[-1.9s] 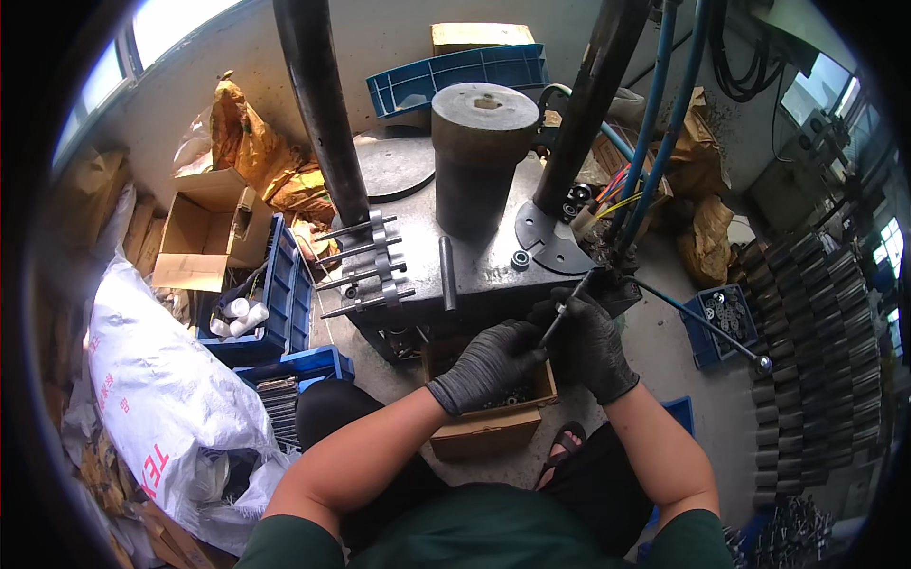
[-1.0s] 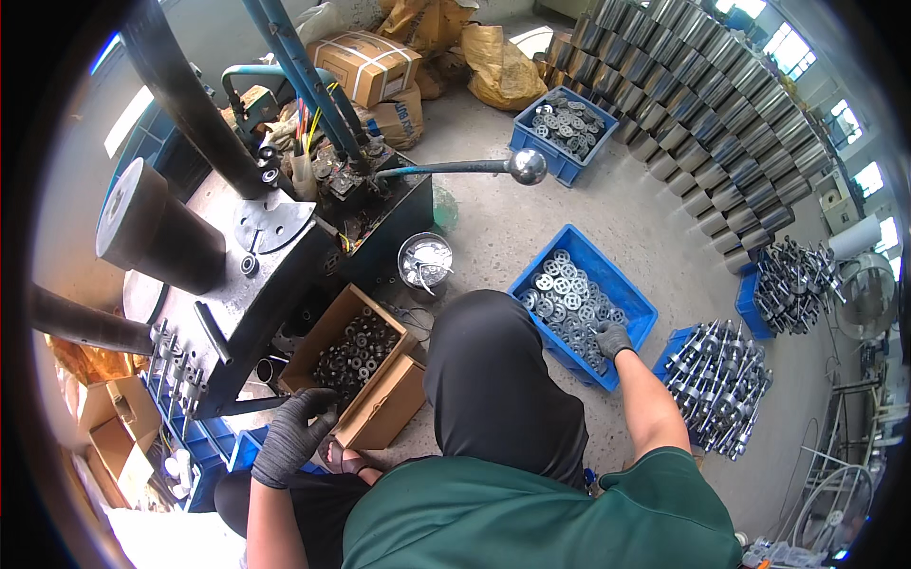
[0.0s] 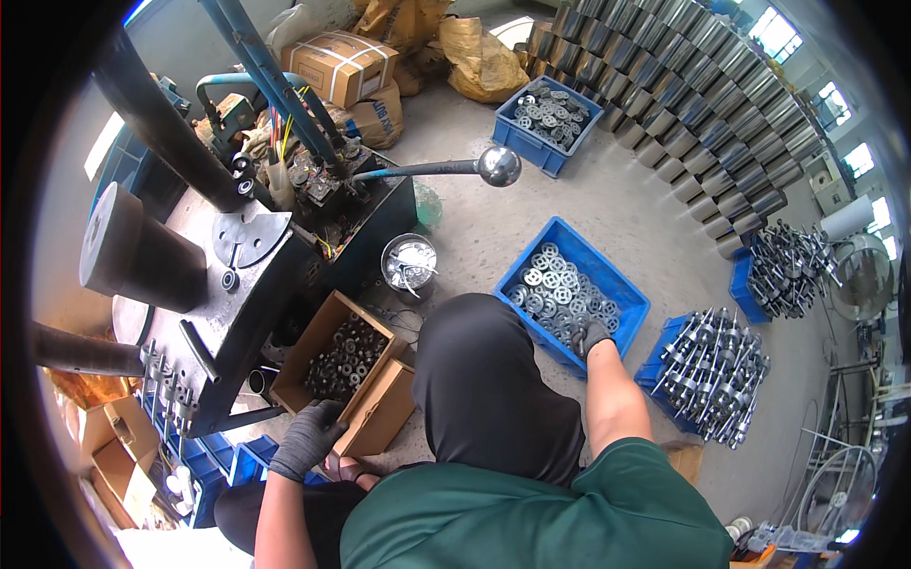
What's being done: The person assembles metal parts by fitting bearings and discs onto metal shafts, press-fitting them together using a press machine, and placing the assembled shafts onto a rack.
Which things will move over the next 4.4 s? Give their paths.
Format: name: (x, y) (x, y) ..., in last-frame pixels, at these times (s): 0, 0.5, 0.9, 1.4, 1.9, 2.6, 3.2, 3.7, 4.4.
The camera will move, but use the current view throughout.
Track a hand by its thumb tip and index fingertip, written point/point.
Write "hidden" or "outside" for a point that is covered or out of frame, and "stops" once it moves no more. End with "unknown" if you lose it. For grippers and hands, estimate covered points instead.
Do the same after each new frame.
steel shaft with bearing: hidden hidden hidden hidden hidden (346, 379) (303, 356) (272, 373) (272, 338)
perforated metal disc stack: hidden hidden hidden hidden (572, 317) (317, 301) (237, 301) (270, 272) (151, 245)
dark steel pressing sleeve: (199, 350) (199, 350) (199, 350) (199, 350) (199, 350) (199, 350) (199, 350) (199, 350) (208, 334)
left hand: (341, 430)/(335, 410) (358, 422)/(355, 404) (340, 434)/(334, 416) (344, 433)/(336, 416) (346, 433)/(338, 417) (358, 397)/(351, 372) (333, 379)/(333, 364) (292, 376)/(296, 368) (274, 338)/(278, 327)
right hand: (577, 322)/(573, 321) (606, 316)/(610, 317) (558, 314)/(567, 314) (570, 313)/(583, 317) (566, 319)/(583, 304) (331, 333)/(314, 279) (247, 331)/(239, 284) (280, 295)/(270, 242) (172, 259)/(159, 213)

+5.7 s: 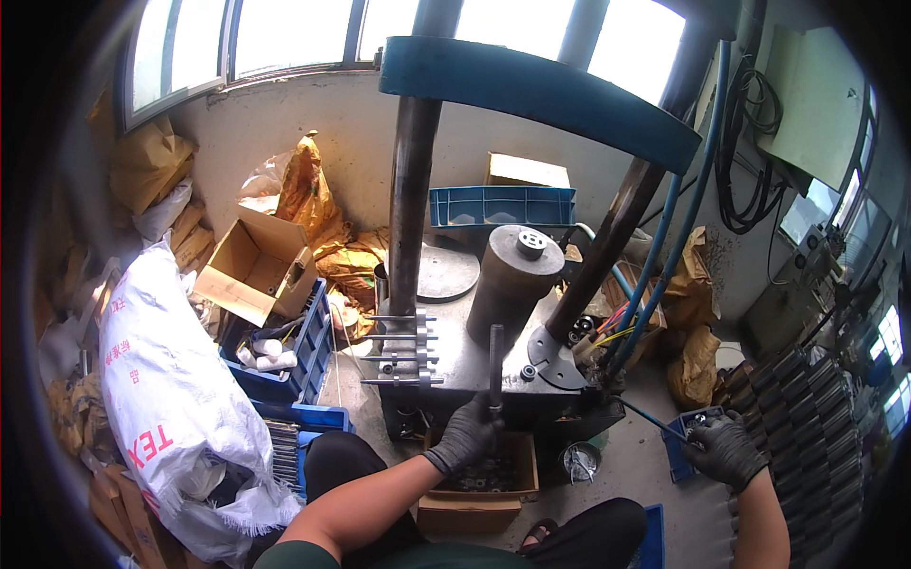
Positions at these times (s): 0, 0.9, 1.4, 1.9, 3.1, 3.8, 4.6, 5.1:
steel shaft with bearing: (495, 410) (512, 218) (524, 226) (532, 219) (532, 209) (529, 214) (527, 230) (527, 229)
dark steel pressing sleeve: (495, 364) (475, 146) (539, 144) (542, 149) (549, 154) (543, 156) stops
blue press lever with ball knob: (658, 422) (658, 373) (660, 381) (649, 419) (642, 444) (666, 394) (641, 446) (642, 445)
left hand: (501, 420)/(497, 401) (514, 201)/(507, 184) (535, 206)/(533, 189) (540, 215)/(536, 193) (543, 215)/(535, 215) (549, 213)/(533, 211) (541, 197)/(536, 202) (538, 205)/(534, 209)
right hand: (686, 452)/(694, 443) (695, 310)/(698, 313) (696, 333)/(705, 323) (672, 457)/(669, 435) (654, 492)/(663, 497) (725, 360)/(722, 346) (655, 497)/(654, 497) (659, 492)/(655, 485)

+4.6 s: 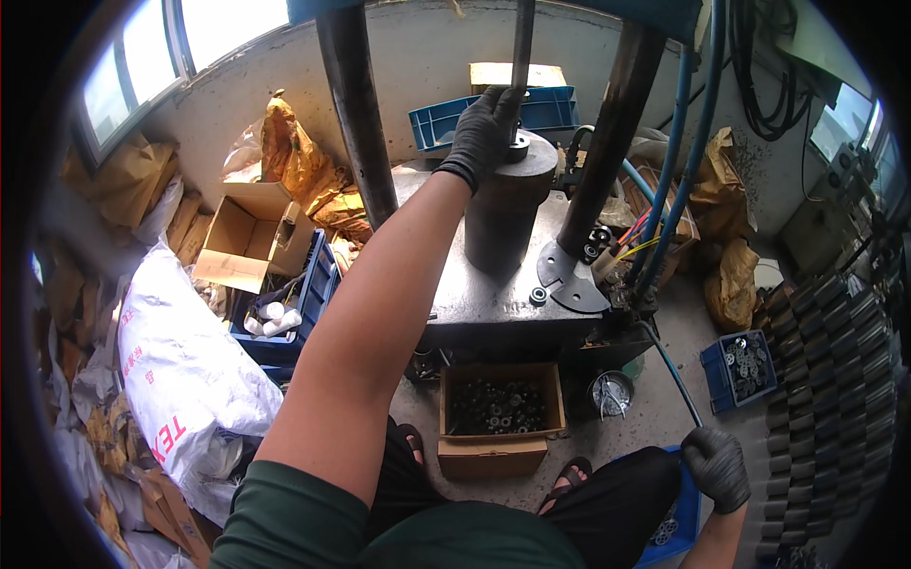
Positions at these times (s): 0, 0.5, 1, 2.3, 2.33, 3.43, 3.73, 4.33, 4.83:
steel shaft with bearing: (512, 131) (514, 131) hidden hidden hidden (515, 352) (514, 379) (518, 351) (506, 345)
perforated metal disc stack: (517, 147) (517, 147) (517, 147) (517, 147) (517, 147) (510, 370) (512, 401) (537, 365) (518, 359)
dark steel pressing sleeve: (522, 46) (522, 54) (521, 61) (520, 58) (520, 59) (483, 296) stops
blue press lever with ball knob: (678, 381) (678, 380) (683, 373) (712, 293) (712, 293) (706, 362) stops
left hand: (519, 89)/(519, 99) (520, 101)/(520, 108) (520, 106)/(519, 111) (524, 108)/(525, 104) (525, 107)/(525, 103) (500, 329)/(511, 337) (503, 345)/(515, 362) (526, 360)/(525, 328) (519, 358)/(515, 319)
right hand: (690, 449)/(689, 448) (695, 443)/(690, 433) (703, 440)/(694, 428) (766, 207)/(767, 208) (766, 206)/(766, 207) (570, 373)/(571, 355) (550, 383)/(541, 377) (553, 361)/(526, 349) (547, 357)/(519, 368)

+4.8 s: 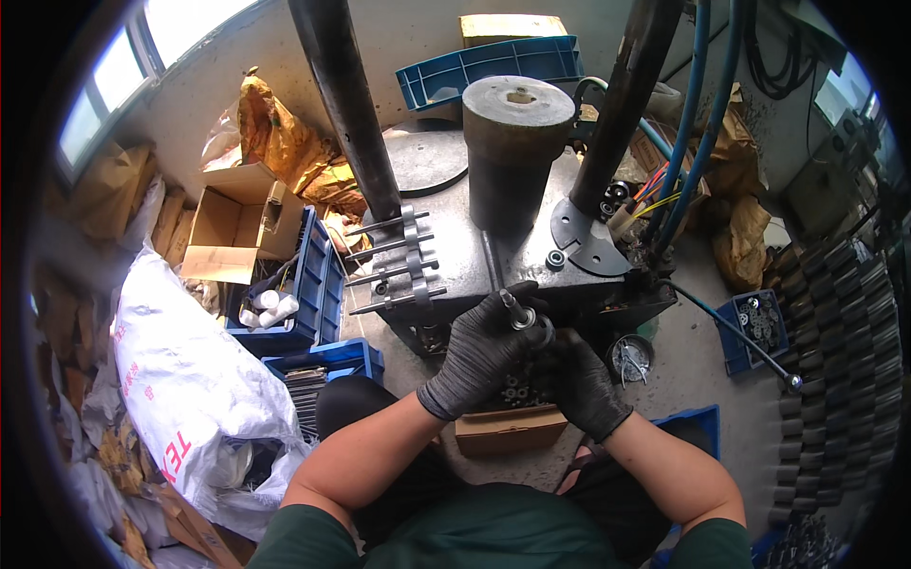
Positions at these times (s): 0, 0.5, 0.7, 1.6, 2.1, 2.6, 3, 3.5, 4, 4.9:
steel shaft with bearing: (520, 314) (542, 323) (516, 317) (398, 202) (381, 210) stops
perforated metal disc stack: (537, 331) (542, 356) (530, 347) (417, 199) (405, 201) stops
left hand: (542, 333)/(534, 289) (545, 343)/(543, 318) (514, 300)/(518, 302) (388, 215)/(392, 207) (322, 229)/(330, 225) (333, 386)/(329, 384) (351, 430)/(347, 429) (355, 430)/(353, 430) (346, 431)/(345, 425) (317, 425)/(319, 422)
right hand: (569, 328)/(538, 340) (563, 334)/(534, 336) (567, 334)/(542, 331) (570, 350)/(553, 344) (615, 375)/(608, 363) (620, 373)/(611, 361) (623, 371)/(619, 340) (620, 388)/(617, 361) (612, 380)/(610, 352) (632, 379)/(618, 371)

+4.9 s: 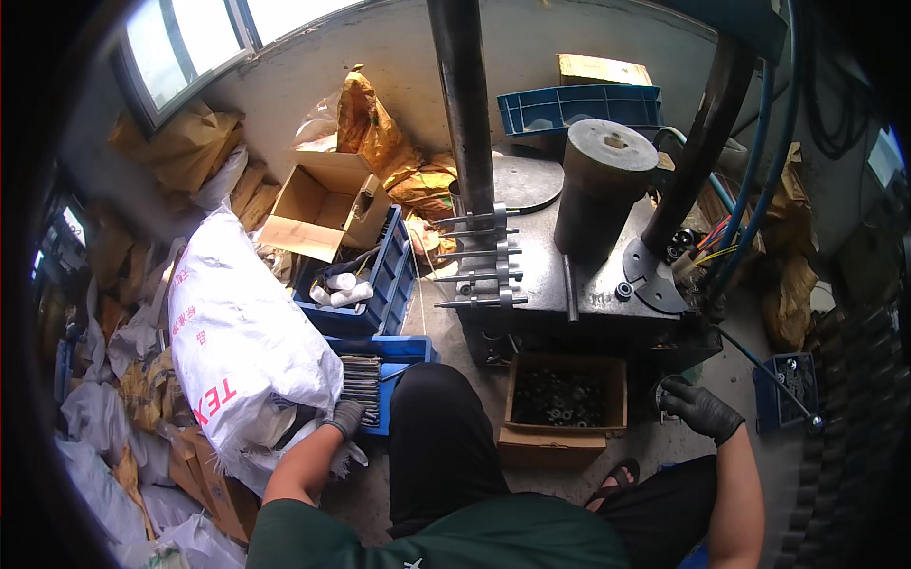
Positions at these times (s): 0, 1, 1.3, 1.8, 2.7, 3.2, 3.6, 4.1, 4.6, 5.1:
steel shaft: hidden (572, 285) (573, 271) (581, 285) (614, 308) (632, 342) (631, 339) (633, 341) (629, 344) (630, 331)
small metal bearing: hidden hidden hidden hidden hidden (654, 324) (647, 323) (647, 328) (645, 329) (621, 338)
left hand: (350, 409)/(353, 408) (580, 309)/(587, 302) (577, 296)/(582, 284) (579, 314)/(587, 294) (605, 335)/(606, 306) (616, 361)/(613, 357) (617, 356)/(617, 351) (617, 359)/(617, 351) (617, 361)/(618, 351) (620, 354)/(623, 342)
right hand: (669, 410)/(658, 401) (605, 432)/(613, 416) (570, 409)/(567, 393) (566, 410)/(568, 382) (606, 382)/(600, 363) (656, 337)/(657, 311) (659, 325)/(648, 312) (660, 324)/(643, 311) (661, 323)/(640, 312) (636, 331)/(618, 319)

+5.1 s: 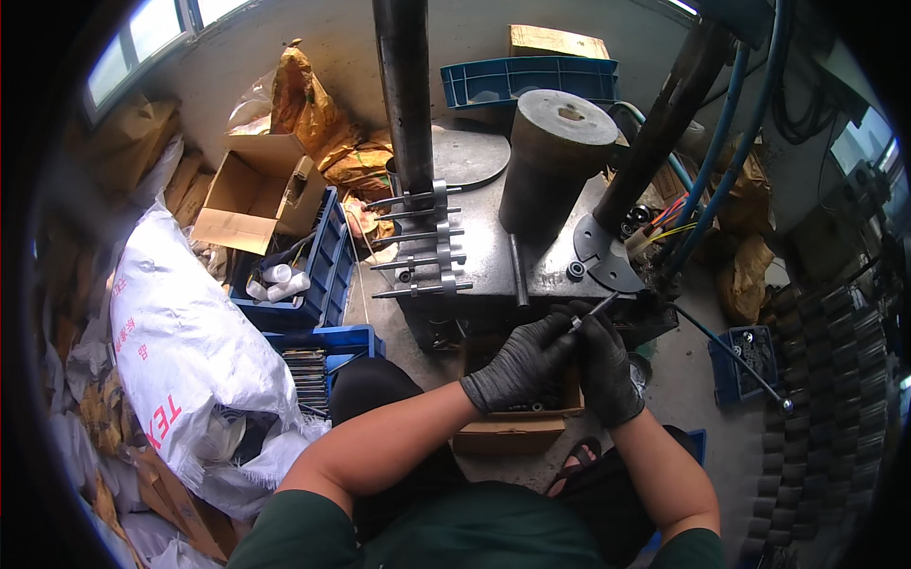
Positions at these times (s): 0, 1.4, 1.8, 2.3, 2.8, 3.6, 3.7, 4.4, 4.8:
steel shaft: (587, 316) hidden hidden hidden hidden hidden hidden (568, 333) (543, 337)
small metal bearing: (576, 323) hidden hidden hidden hidden hidden hidden hidden (543, 337)
perforated metal disc stack: hidden hidden hidden hidden hidden hidden hidden (585, 284) (607, 120)
left hand: (577, 340)/(579, 326) (500, 402)/(502, 389) (492, 401)/(493, 389) (490, 401)/(481, 388) (481, 402)/(477, 388) (502, 406)/(497, 391) (517, 407)/(515, 393) (585, 354)/(593, 330) (560, 356)/(564, 354)
right hand: (593, 315)/(573, 303) (648, 515)/(649, 511) (661, 492)/(663, 485) (653, 474)/(653, 476) (655, 472)/(659, 477) (663, 461)/(675, 456) (678, 444)/(683, 434) (581, 313)/(580, 262) (588, 140)/(608, 106)

